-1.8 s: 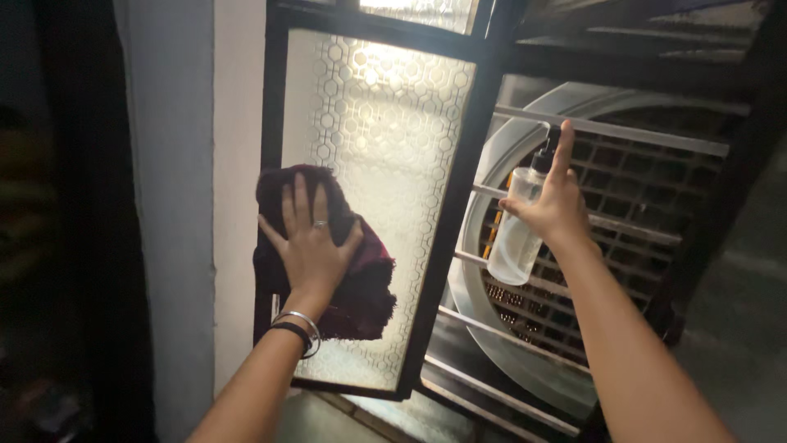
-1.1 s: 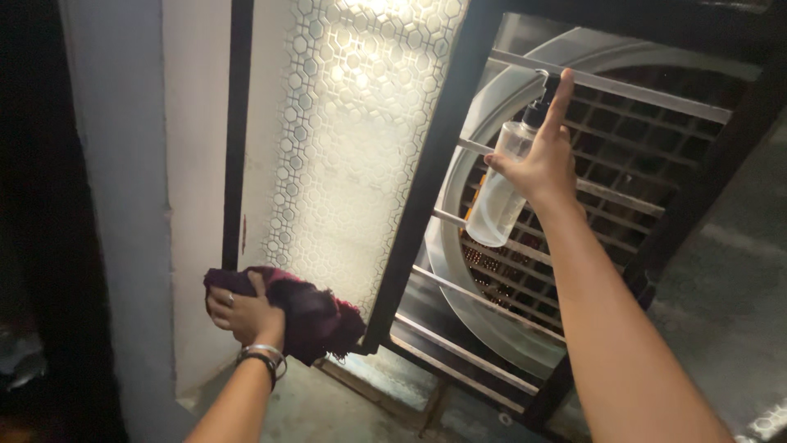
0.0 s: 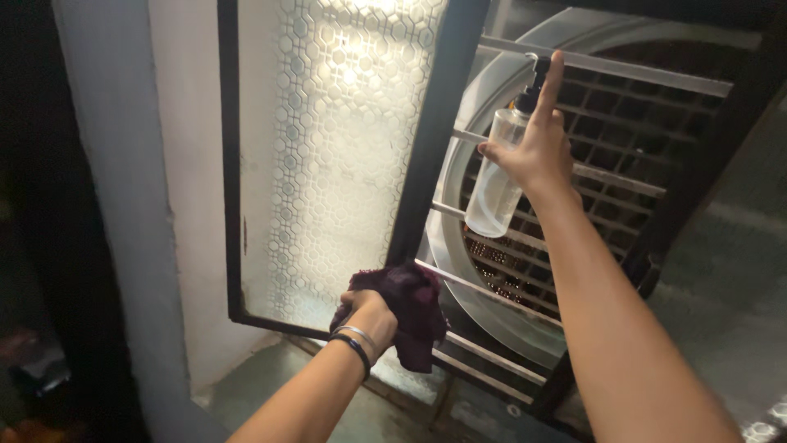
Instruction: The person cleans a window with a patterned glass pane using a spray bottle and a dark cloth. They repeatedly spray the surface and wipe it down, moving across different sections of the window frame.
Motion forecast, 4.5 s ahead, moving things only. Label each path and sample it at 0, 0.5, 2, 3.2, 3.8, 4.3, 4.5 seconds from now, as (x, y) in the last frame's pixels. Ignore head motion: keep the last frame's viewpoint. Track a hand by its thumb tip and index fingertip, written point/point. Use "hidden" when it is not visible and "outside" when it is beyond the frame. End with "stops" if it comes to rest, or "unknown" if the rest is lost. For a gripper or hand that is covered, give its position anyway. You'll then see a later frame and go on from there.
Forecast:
dark maroon cloth: (396, 313) (357, 303) (353, 260) (357, 260) (373, 145) (291, 168) (255, 167)
clear pump spray bottle: (502, 165) (505, 165) (517, 173) (513, 162) (516, 158) (511, 157) (508, 158)
left hand: (349, 289)/(365, 307) (305, 272)/(318, 287) (408, 256)/(417, 211) (414, 248)/(402, 208) (442, 125)/(436, 66) (357, 164)/(356, 112) (318, 151)/(308, 101)
right hand: (481, 149)/(562, 57) (483, 150)/(565, 57) (495, 160)/(581, 65) (489, 146)/(579, 51) (492, 142)/(576, 47) (486, 143)/(572, 52) (486, 143)/(569, 52)

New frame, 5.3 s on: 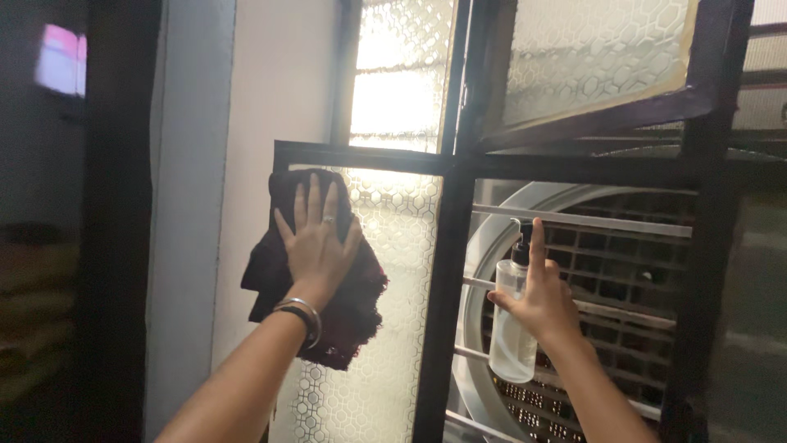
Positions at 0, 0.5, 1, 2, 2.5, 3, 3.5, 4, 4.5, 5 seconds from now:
dark maroon cloth: (315, 268) (394, 275) (393, 335) (372, 399) (387, 289) (314, 335) (352, 406) (439, 331) (435, 363) (413, 436)
clear pump spray bottle: (515, 313) (523, 315) (532, 315) (535, 318) (534, 319) (537, 326) (538, 323) (544, 314) (553, 326) (551, 333)
left hand: (357, 222)/(333, 183) (450, 246)/(441, 203) (447, 314)/(439, 271) (434, 393)/(432, 336) (448, 282)/(445, 225) (369, 316)/(353, 261) (360, 346)/(314, 324) (482, 294)/(437, 247) (490, 355)/(475, 298) (477, 429)/(469, 369)
right hand: (488, 297)/(542, 221) (497, 299)/(552, 222) (506, 297)/(565, 219) (507, 301)/(568, 220) (506, 305)/(563, 223) (510, 310)/(570, 229) (511, 306)/(571, 226) (517, 301)/(582, 218) (526, 313)/(593, 232) (529, 318)/(593, 240)

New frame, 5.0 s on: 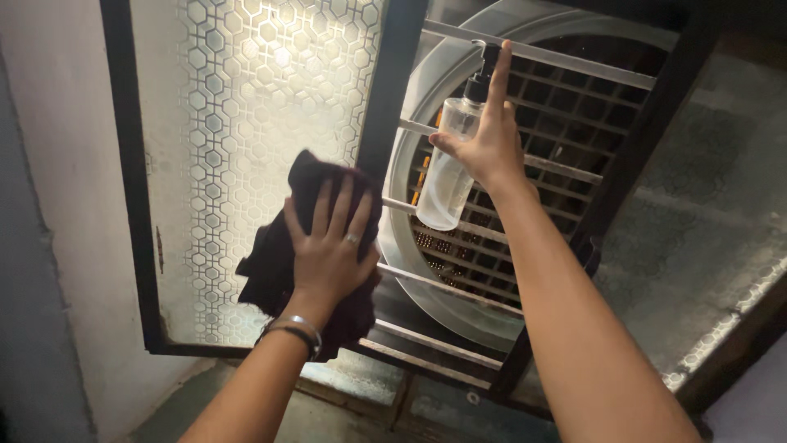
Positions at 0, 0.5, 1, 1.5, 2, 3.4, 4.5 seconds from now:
dark maroon cloth: (314, 256) (302, 301) (252, 336) (224, 296) (275, 210) (584, 113) (685, 73)
clear pump spray bottle: (451, 155) (455, 159) (450, 161) (449, 159) (445, 194) (725, 178) outside
left hand: (376, 244)/(368, 192) (359, 298)/(357, 254) (305, 343)/(315, 294) (276, 298)/(288, 247) (299, 189)/(275, 131) (652, 103)/outside (760, 61)/outside
right hand: (432, 141)/(509, 48) (436, 143)/(514, 55) (431, 146)/(506, 55) (426, 145)/(506, 51) (427, 180)/(513, 105) (697, 140)/outside outside

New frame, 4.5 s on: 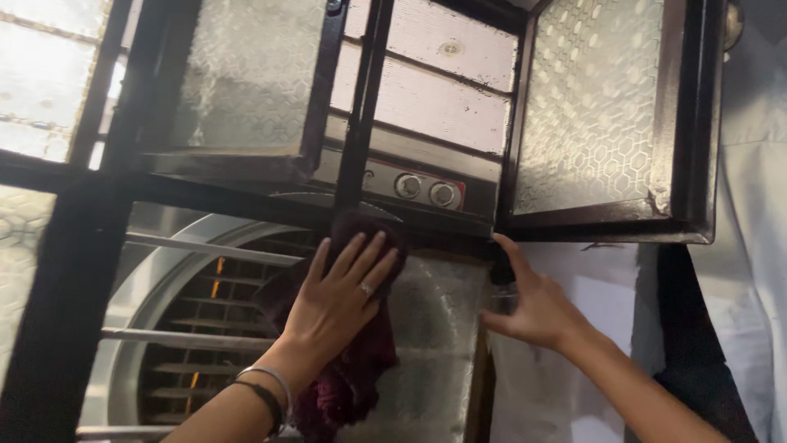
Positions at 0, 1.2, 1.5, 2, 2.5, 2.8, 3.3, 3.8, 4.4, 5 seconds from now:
dark maroon cloth: (334, 320) (426, 296) (467, 290) (430, 292) (362, 315) (357, 329) (400, 319) (467, 324) (460, 372) (413, 352)
clear pump spray bottle: (504, 363) (562, 330) (573, 333) (577, 342) (562, 352) (558, 360) (566, 357) (573, 357) (573, 358) (568, 384)
left hand: (378, 304)/(392, 251) (485, 275)/(489, 237) (525, 281)/(532, 241) (486, 290)/(498, 251) (403, 308)/(411, 261) (405, 308)/(415, 267) (459, 308)/(472, 270) (530, 317)/(532, 280) (512, 386)/(530, 330) (465, 341)/(474, 295)
right hand: (486, 321)/(501, 237) (533, 294)/(526, 218) (539, 293)/(531, 222) (545, 306)/(541, 244) (529, 314)/(525, 253) (523, 322)/(519, 265) (532, 319)/(529, 261) (539, 316)/(534, 257) (543, 321)/(535, 265) (533, 342)/(526, 285)

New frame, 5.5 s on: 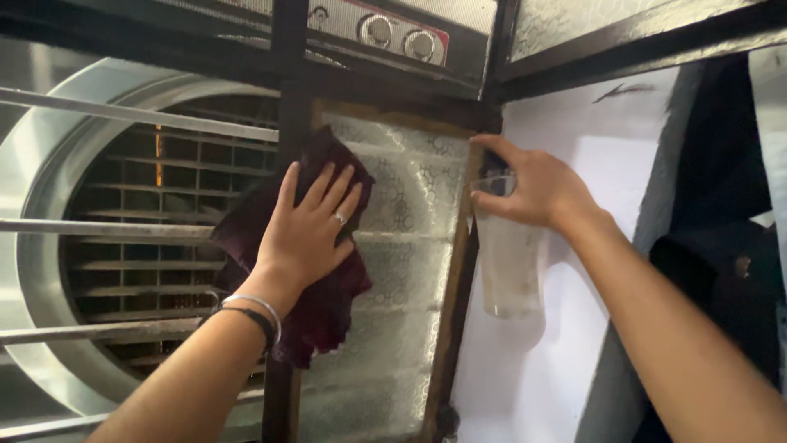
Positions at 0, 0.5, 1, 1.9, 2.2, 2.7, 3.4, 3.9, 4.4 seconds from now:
dark maroon cloth: (298, 246) (293, 275) (305, 300) (377, 287) (433, 237) (453, 266) (431, 348) (406, 386) (380, 267)
clear pump spray bottle: (505, 240) (509, 243) (563, 282) (563, 289) (568, 277) (570, 262) (568, 259) (565, 263) (560, 279)
left hand: (351, 242)/(356, 184) (348, 278)/(351, 218) (356, 304)/(356, 252) (432, 276)/(435, 223) (491, 221)/(481, 170) (512, 270)/(514, 214) (481, 350)/(492, 300) (448, 384)/(475, 338) (424, 248)/(440, 204)
right hand: (479, 201)/(477, 140) (481, 206)/(475, 146) (555, 262)/(564, 206) (559, 264)/(571, 219) (563, 256)/(575, 210) (562, 238)/(581, 191) (562, 232)/(579, 187) (558, 233)/(573, 190) (549, 248)/(566, 203)

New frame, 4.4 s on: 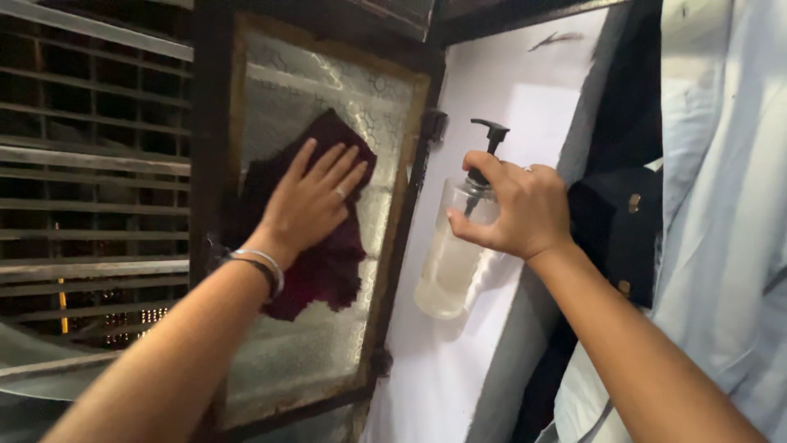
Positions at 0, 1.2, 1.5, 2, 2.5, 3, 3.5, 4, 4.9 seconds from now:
dark maroon cloth: (301, 219) (246, 343) (293, 300) (366, 274) (359, 309) (348, 349) (304, 401) (178, 441) (271, 181)
clear pump spray bottle: (457, 236) (453, 225) (456, 225) (457, 227) (460, 221) (463, 224) (461, 219) (431, 229) (436, 217)
left hand: (346, 202)/(363, 160) (284, 351)/(299, 299) (332, 290)/(336, 245) (405, 265)/(395, 219) (400, 319)/(399, 262) (384, 360)/(387, 311) (329, 423)/(345, 361) outside/(244, 408) (313, 156)/(298, 96)
right hand: (451, 208)/(469, 168) (448, 201)/(464, 165) (454, 202)/(468, 165) (457, 203)/(471, 167) (457, 194)/(473, 158) (459, 196)/(475, 160) (459, 190)/(477, 156) (430, 200)/(445, 169) (433, 192)/(449, 156)

